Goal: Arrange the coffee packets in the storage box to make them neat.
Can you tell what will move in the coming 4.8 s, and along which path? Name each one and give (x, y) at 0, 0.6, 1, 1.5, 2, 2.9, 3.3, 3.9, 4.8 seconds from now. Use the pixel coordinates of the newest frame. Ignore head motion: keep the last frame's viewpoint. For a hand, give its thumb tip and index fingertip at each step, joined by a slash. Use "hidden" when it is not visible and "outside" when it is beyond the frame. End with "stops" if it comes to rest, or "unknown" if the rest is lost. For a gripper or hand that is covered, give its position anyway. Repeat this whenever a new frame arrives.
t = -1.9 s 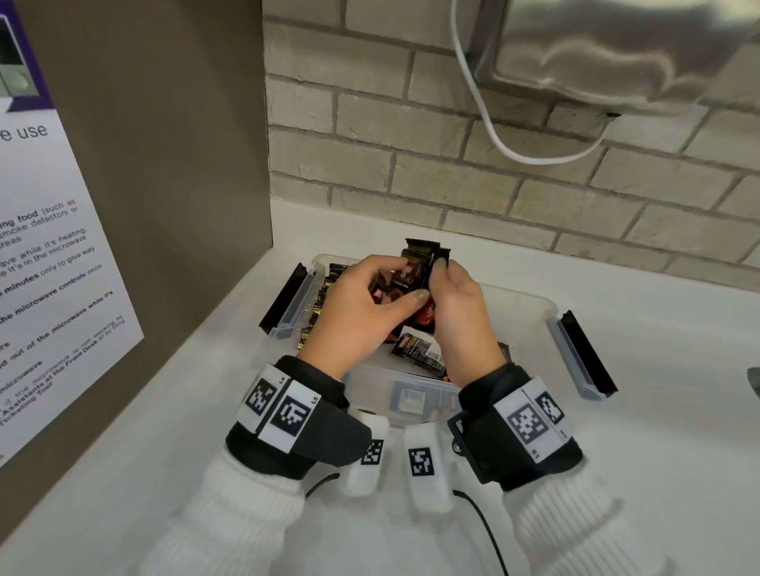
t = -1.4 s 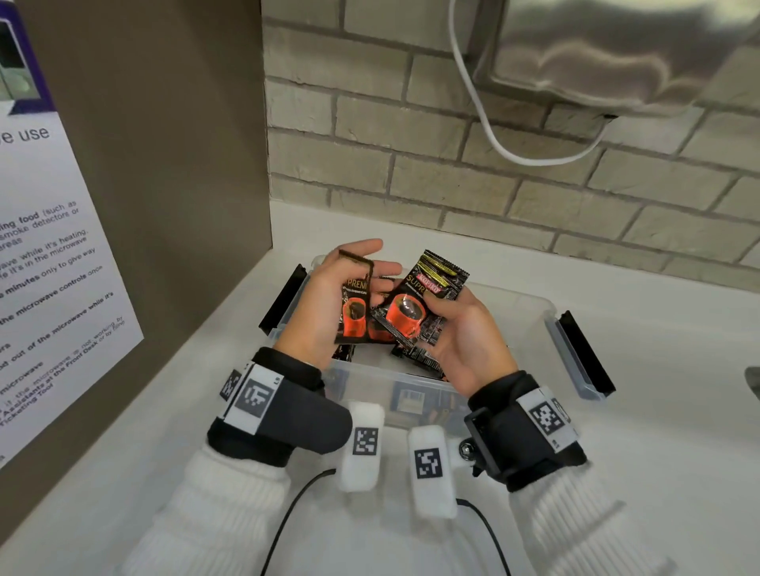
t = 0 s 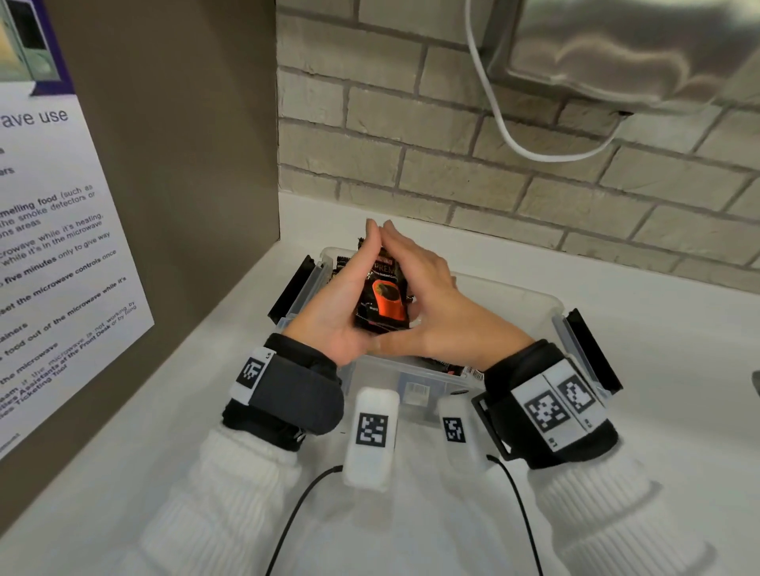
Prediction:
stack of black and orange coffee packets: (384, 291) (389, 295) (404, 275) (403, 280) (376, 259) (381, 297) (382, 307) (386, 325) (386, 325)
small stack of black and orange coffee packets: (424, 345) (424, 345) (424, 345) (424, 345) (424, 345) (424, 345) (424, 345) (420, 343) (449, 362)
left hand: (379, 222)/(422, 254) (406, 234)/(419, 250) (421, 258)/(416, 249) (402, 264)/(397, 246) (377, 248)/(373, 225) (344, 253)/(347, 239) (350, 256)/(357, 244) stops
right hand: (362, 342)/(372, 227) (359, 342)/(386, 236) (390, 312)/(402, 233) (430, 245)/(388, 250) (381, 281)/(377, 259) unknown

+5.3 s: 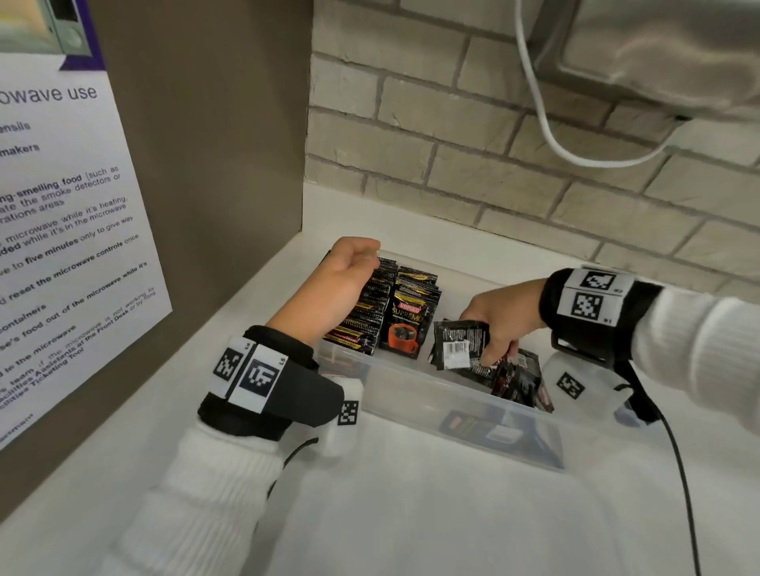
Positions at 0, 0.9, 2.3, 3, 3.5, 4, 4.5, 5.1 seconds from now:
small stack of black and orange coffee packets: (462, 347) (449, 239) (463, 291) (435, 284) (441, 286) (454, 278) (408, 338) (407, 338)
left hand: (373, 253)/(384, 238) (411, 242)/(416, 231) (424, 269)/(454, 256) (431, 264)/(444, 249) (439, 262)/(457, 264) (413, 241)/(411, 236) (361, 247)/(379, 245) (352, 295)/(375, 266)
right hand: (479, 364)/(465, 358) (522, 234)/(513, 203) (450, 291)/(457, 265) (454, 289)/(476, 225) (387, 331)/(452, 215) (447, 290)/(465, 287) (432, 330)/(436, 329) (419, 325)/(426, 331)

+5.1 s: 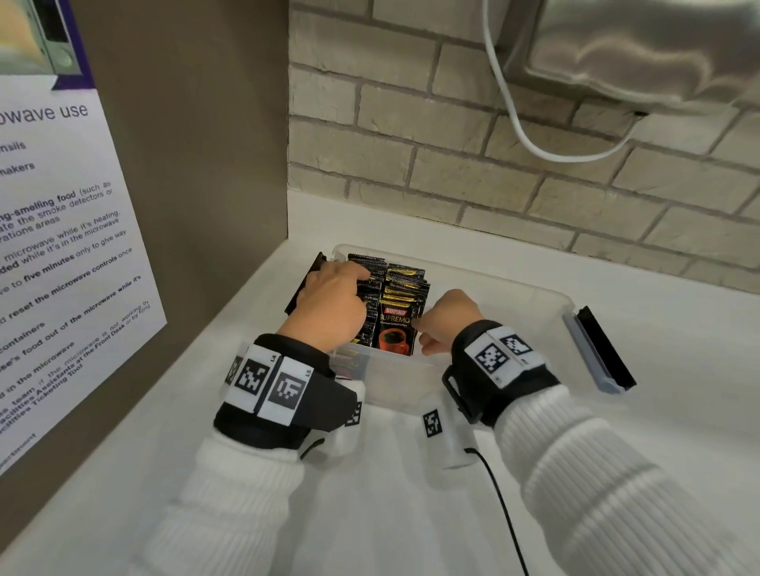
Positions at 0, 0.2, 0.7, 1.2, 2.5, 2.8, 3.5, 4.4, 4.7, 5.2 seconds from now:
bunch of black and orange coffee packets: (488, 366) (488, 366) (499, 360) (523, 350) (444, 266) (423, 267) (429, 268) (422, 276) (431, 277) (408, 259)
left hand: (345, 296)/(365, 267) (337, 304)/(365, 267) (343, 304)/(366, 269) (343, 306)/(367, 270) (453, 241)/(432, 217) (438, 261)/(414, 206) (409, 266)/(406, 248) (417, 268)/(410, 231) (429, 292)/(442, 256) (370, 218)/(400, 235)
right hand: (412, 321)/(418, 327) (453, 301)/(459, 312) (501, 385)/(468, 352) (535, 327)/(514, 321) (451, 277)/(434, 260) (438, 259)/(454, 246) (460, 273)/(455, 258) (455, 253)/(406, 321) (440, 260)/(398, 277) (422, 300)/(406, 291)

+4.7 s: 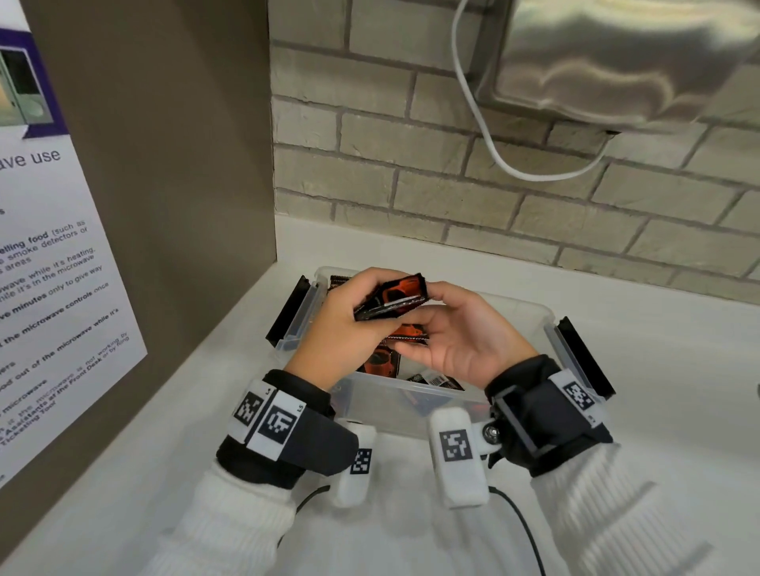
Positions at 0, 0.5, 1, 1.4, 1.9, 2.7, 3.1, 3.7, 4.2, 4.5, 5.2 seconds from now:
bunch of black and orange coffee packets: (393, 306) (373, 287) (391, 298) (393, 295) (372, 284) (383, 286) (380, 285) (406, 289) (389, 309) (383, 308) (361, 299)
left hand: (406, 315)/(416, 280) (344, 245)/(378, 259) (369, 264)/(384, 275) (349, 263)/(354, 258) (363, 281)/(334, 247) (371, 282)/(349, 253) (360, 283)/(347, 257) (356, 273)/(351, 264) (369, 292)/(392, 266) (379, 283)/(354, 234) (371, 258)/(397, 271)
right hand: (415, 283)/(377, 300) (400, 322)/(384, 314) (413, 322)/(428, 270) (429, 304)/(464, 252) (386, 303)/(412, 270) (407, 283)/(420, 260) (394, 300)/(396, 280) (417, 298)/(424, 281) (408, 325)/(388, 291) (386, 301)/(368, 292) (347, 342)/(374, 238)

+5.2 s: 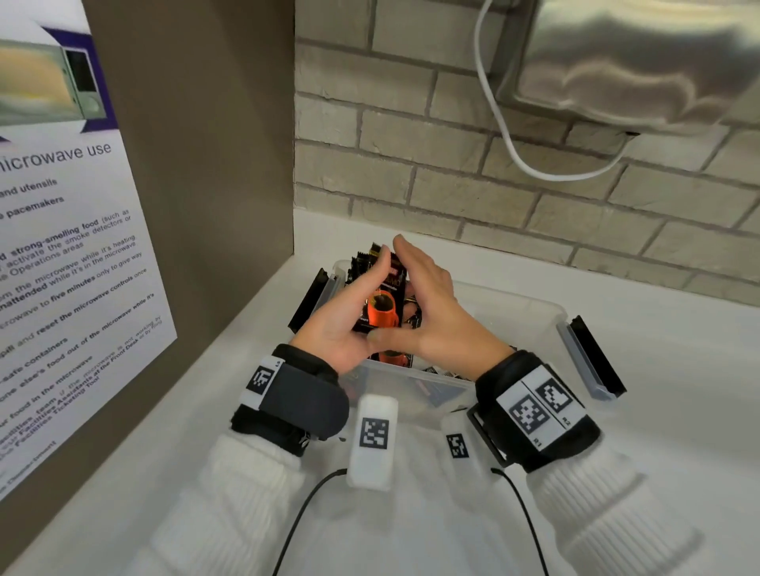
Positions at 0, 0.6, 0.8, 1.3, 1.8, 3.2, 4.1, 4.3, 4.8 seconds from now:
bunch of black and orange coffee packets: (381, 291) (429, 271) (452, 269) (495, 250) (492, 258) (397, 347) (400, 354) stops
handful of black and orange coffee packets: hidden hidden hidden hidden hidden hidden (449, 376) (449, 376) (457, 404)
left hand: (392, 252)/(416, 266) (470, 236)/(470, 261) (503, 236)/(486, 267) (503, 249)/(480, 226) (501, 264)/(472, 234) (360, 292)/(360, 278) (336, 314)/(351, 274) stops
right hand: (366, 331)/(395, 233) (398, 314)/(427, 215) (425, 310)/(448, 217) (562, 242)/(572, 213) (548, 236)/(486, 227) (408, 337)/(418, 334) (498, 322)/(488, 309) (498, 348)/(480, 325) (462, 396)/(451, 385)

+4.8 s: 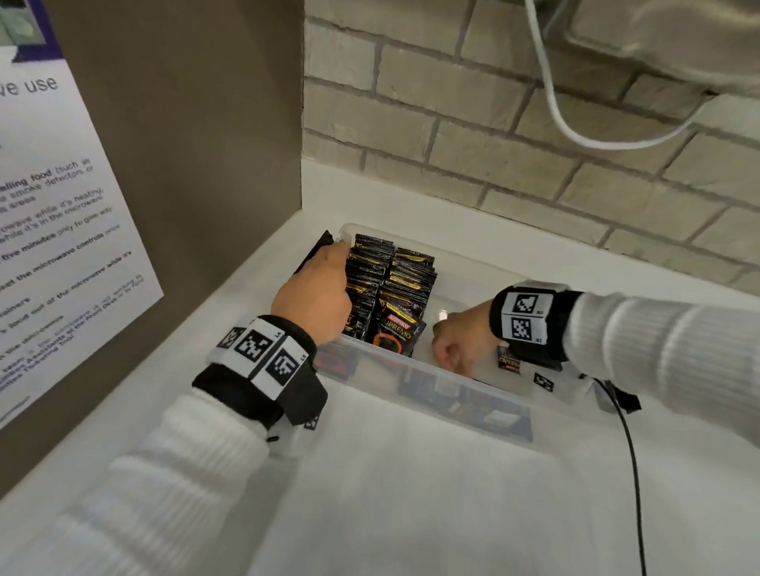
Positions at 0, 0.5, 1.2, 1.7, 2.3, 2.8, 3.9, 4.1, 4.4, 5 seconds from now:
handful of black and orange coffee packets: (449, 390) (472, 399) (465, 391) (461, 396) (504, 341) (480, 356) (448, 270) (425, 283) (433, 276) (458, 262)
left hand: (329, 286)/(347, 242) (328, 288)/(347, 239) (328, 286)/(346, 236) (331, 286)/(347, 238) (329, 287)/(350, 238) (411, 277)/(448, 269) (411, 252)/(425, 271) (412, 253)/(425, 254) (419, 271)/(425, 250) (441, 256)/(444, 241)
right hand: (456, 380)/(447, 366) (508, 396)/(492, 387) (457, 382)/(427, 352) (474, 397)/(445, 385) (511, 325)/(488, 307) (478, 338)/(460, 315) (471, 260)/(484, 247) (451, 288)/(461, 266) (472, 296)/(477, 269) (498, 277)/(501, 243)

